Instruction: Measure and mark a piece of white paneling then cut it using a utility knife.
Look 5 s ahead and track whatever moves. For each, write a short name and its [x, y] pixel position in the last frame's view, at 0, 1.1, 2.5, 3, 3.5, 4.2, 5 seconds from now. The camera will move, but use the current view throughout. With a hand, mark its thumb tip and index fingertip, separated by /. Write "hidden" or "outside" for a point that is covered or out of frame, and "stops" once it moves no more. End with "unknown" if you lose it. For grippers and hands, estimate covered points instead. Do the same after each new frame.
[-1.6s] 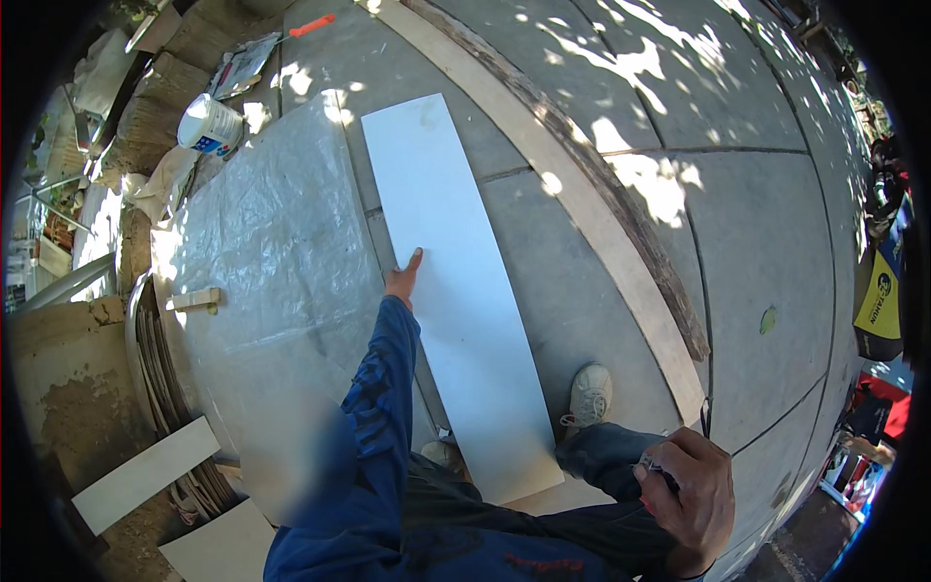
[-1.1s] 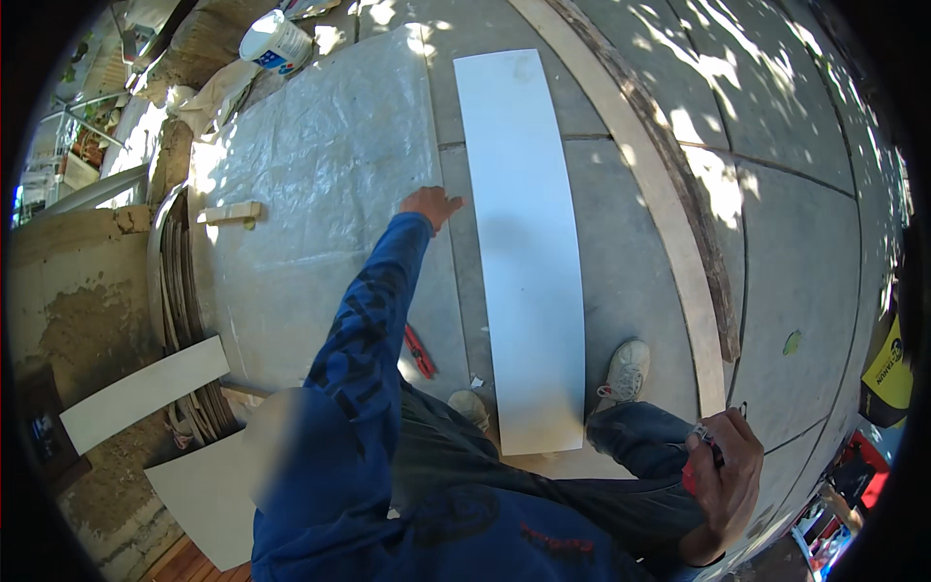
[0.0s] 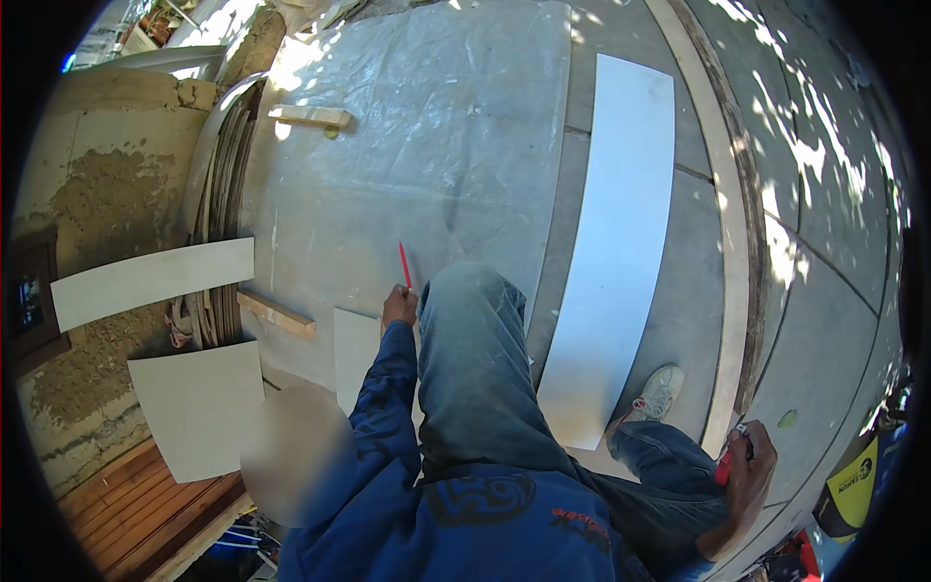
long white panel: [621, 250] [621, 250] [604, 246] [603, 251] [600, 305] [592, 317] [576, 347]
red and black tape measure: [730, 457] [595, 323] [585, 235] [588, 244] [592, 255] [575, 252] [561, 235]
red pencil with white end: [404, 265] hidden [475, 248] stops
left hand: [409, 292]/[405, 294] [526, 268]/[514, 215] [600, 239]/[592, 247] [601, 246]/[595, 253] [602, 263]/[594, 265] [585, 260]/[582, 264] [574, 242]/[569, 240]
right hand: [739, 432]/[743, 446] [631, 299]/[615, 297] [632, 310]/[638, 321] [630, 325]/[624, 332] [607, 403]/[605, 406] [601, 397]/[596, 400] [588, 403]/[592, 401]

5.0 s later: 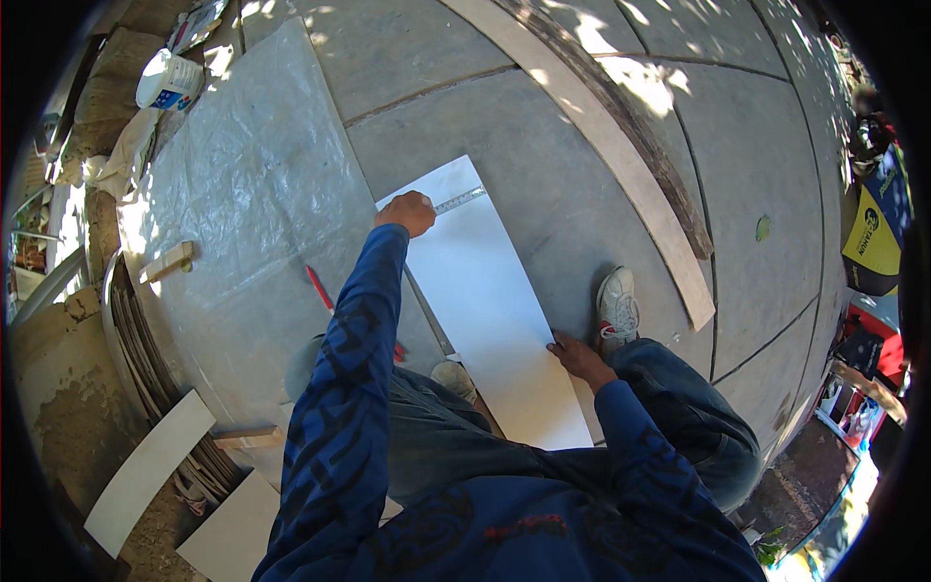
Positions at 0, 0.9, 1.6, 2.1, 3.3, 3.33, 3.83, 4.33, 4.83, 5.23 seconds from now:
red and black tape measure: [417, 215] [418, 193] [328, 237] [337, 245] [339, 240] [341, 240] [340, 248] stops
red pencil with white end: [320, 288] [320, 288] [320, 288] hidden [475, 162] [471, 162] [436, 152] [440, 163] [458, 148] [468, 145]
left hand: [432, 213]/[429, 214] [429, 193]/[423, 191] [344, 239]/[341, 244] [354, 250]/[355, 246] [352, 237]/[350, 242] stops
right hand: [552, 346]/[558, 340] [531, 359]/[542, 355] [377, 335]/[370, 326] [339, 300]/[339, 297] [482, 159]/[484, 158] [478, 156]/[479, 155] [437, 160]/[448, 159] [439, 169]/[445, 169] [454, 152]/[461, 156] [464, 147]/[471, 152]

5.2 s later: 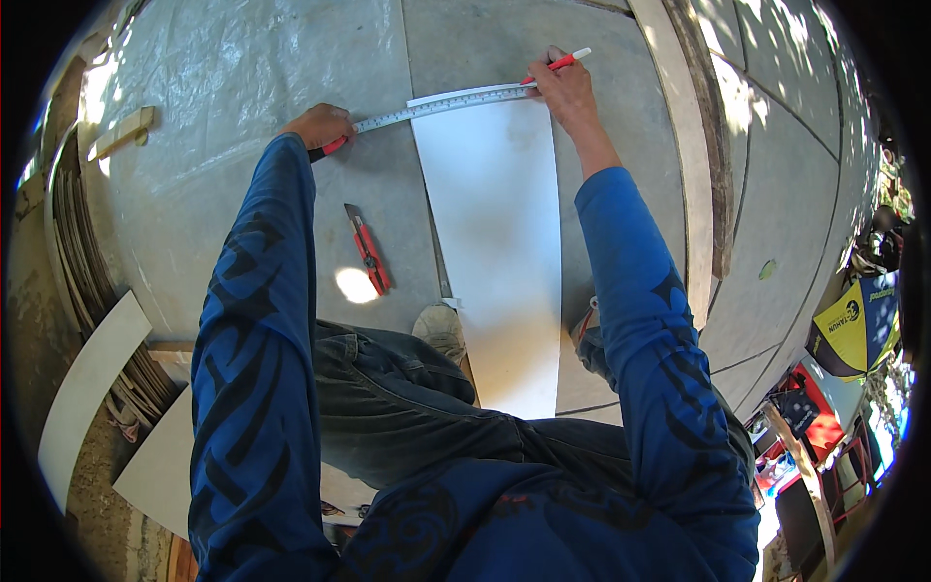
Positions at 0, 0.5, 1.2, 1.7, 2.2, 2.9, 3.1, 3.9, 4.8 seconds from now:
long white panel: [498, 253] [498, 253] [498, 253] [498, 253] [498, 253] [499, 253] [503, 255] [485, 194] [456, 120]
red and black tape measure: [330, 143] [332, 142] [333, 143] [333, 143] [333, 143] [372, 162] [386, 162] [379, 90] [381, 86]
red pencil with white end: [557, 65] [545, 66] [542, 65] [547, 64] [566, 67] [573, 209] [575, 209] [576, 238] [565, 236]
left hand: [351, 135]/[351, 138] [350, 133]/[349, 137] [351, 134]/[350, 136] [356, 133]/[350, 134] [352, 135]/[352, 136] [400, 140]/[397, 149] [409, 135]/[411, 146] [394, 52]/[400, 65] [393, 47]/[398, 60]
right hand: [533, 64]/[535, 72] [525, 70]/[532, 76] [522, 70]/[529, 75] [524, 68]/[529, 73] [539, 64]/[539, 70] [549, 189]/[563, 192] [549, 186]/[567, 194] [543, 215]/[567, 231] [542, 199]/[565, 224]

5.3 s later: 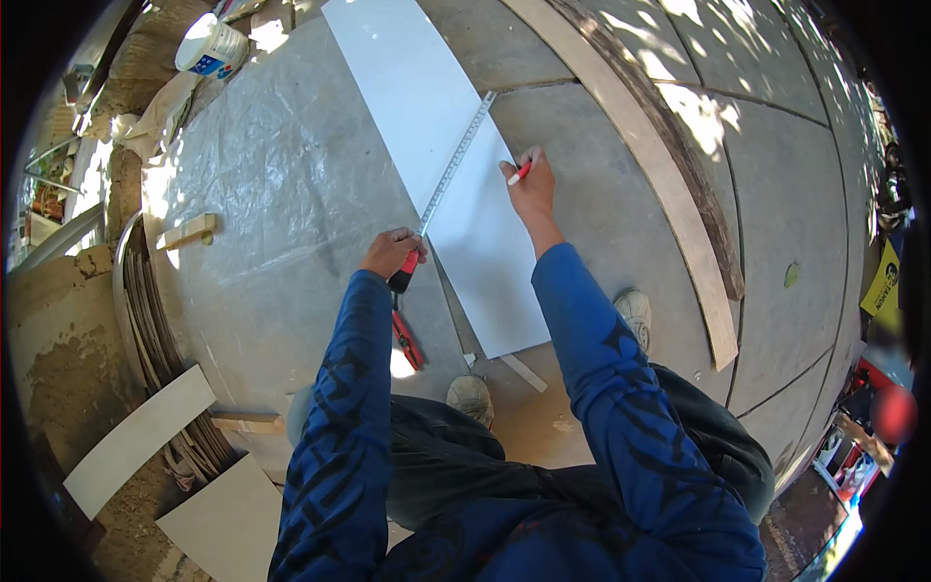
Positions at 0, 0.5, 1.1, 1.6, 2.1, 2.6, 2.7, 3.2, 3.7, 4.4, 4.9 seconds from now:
long white panel: [433, 153] [455, 234] stops
red and black tape measure: [404, 268] [428, 338] [406, 353] [418, 366] stops
red pencil with white end: [519, 173] [666, 224] [633, 219] [570, 216] [535, 278] [533, 282] [531, 285] [547, 266] stops
left hand: [418, 234]/[422, 244] [451, 323]/[446, 335] [426, 342]/[421, 351] [430, 361]/[429, 360] stops
right hand: [505, 159]/[525, 160] [662, 197]/[649, 206] [627, 192]/[617, 199] [548, 207]/[547, 209] [529, 297]/[534, 292] [529, 300]/[533, 294] [527, 301]/[532, 296] [544, 284]/[552, 281] stops

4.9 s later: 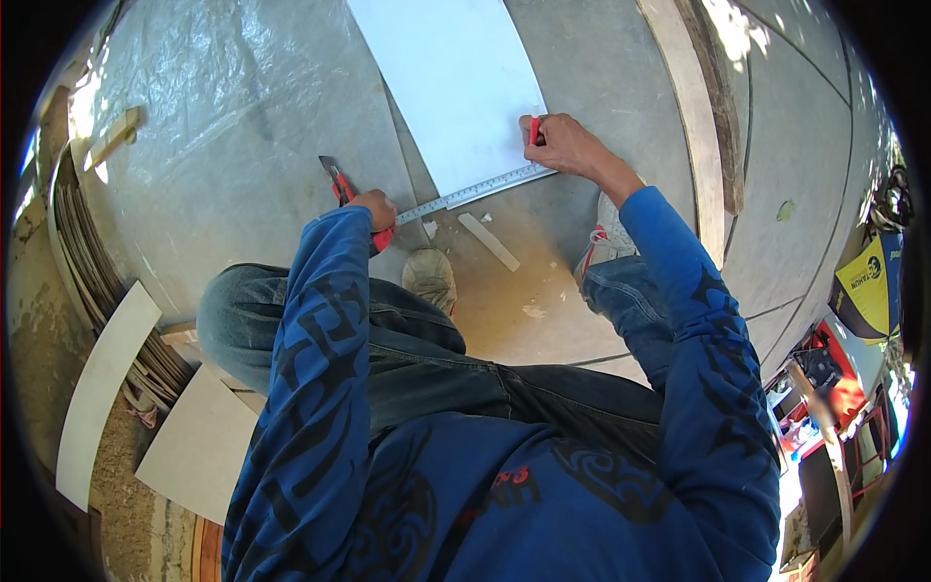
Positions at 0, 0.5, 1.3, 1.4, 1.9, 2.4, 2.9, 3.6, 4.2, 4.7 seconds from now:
long white panel: [441, 52] [441, 52] [441, 52] [441, 52] outside outside [462, 7] [448, 29] stops
red and black tape measure: [380, 234] [394, 214] hidden hidden hidden hidden hidden hidden hidden hidden
red pencil with white end: [532, 131] [615, 53] [575, 79] [562, 87] [542, 99] [540, 98] [584, 158] [712, 102] [730, 119] [739, 140]
dark weathered wooden stick: [716, 65] [716, 65] [716, 65] [716, 65] [716, 65] [716, 65] [716, 65] outside outside outside
left hand: [392, 228]/[391, 226] [421, 205]/[423, 213] [233, 164]/[222, 161] [254, 185]/[235, 182] [321, 88]/[305, 90] [394, 73]/[375, 81] [451, 132]/[431, 138] [483, 125]/[474, 41] [477, 144]/[466, 53] unknown
right hand: [530, 152]/[545, 150] [587, 49]/[587, 64] [568, 86]/[565, 76] [555, 91]/[562, 83] [522, 105]/[542, 98] [521, 106]/[539, 108] [567, 173]/[579, 176] [706, 107]/[724, 107] [726, 115]/[740, 123] [730, 134]/[745, 137]

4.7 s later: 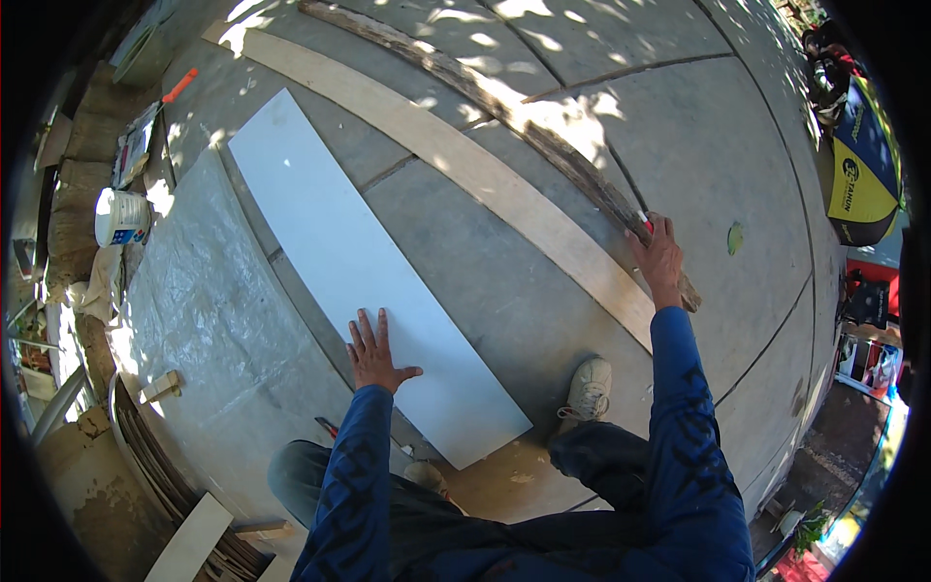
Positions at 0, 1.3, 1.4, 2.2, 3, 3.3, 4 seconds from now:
red pencil with white end: [646, 224] [618, 220] [618, 220] [618, 220] [618, 220] [618, 220] hidden
dark weathered wooden stick: [521, 119] [658, 371] stops
long light plywood strip: [465, 160] [415, 204] [401, 210] [370, 237] [369, 290] stops
right hand: [628, 233]/[646, 221] [504, 286]/[530, 283] [490, 293]/[517, 290] [414, 282]/[442, 282] [468, 442]/[494, 416] [486, 466]/[514, 436] [489, 462]/[514, 433]

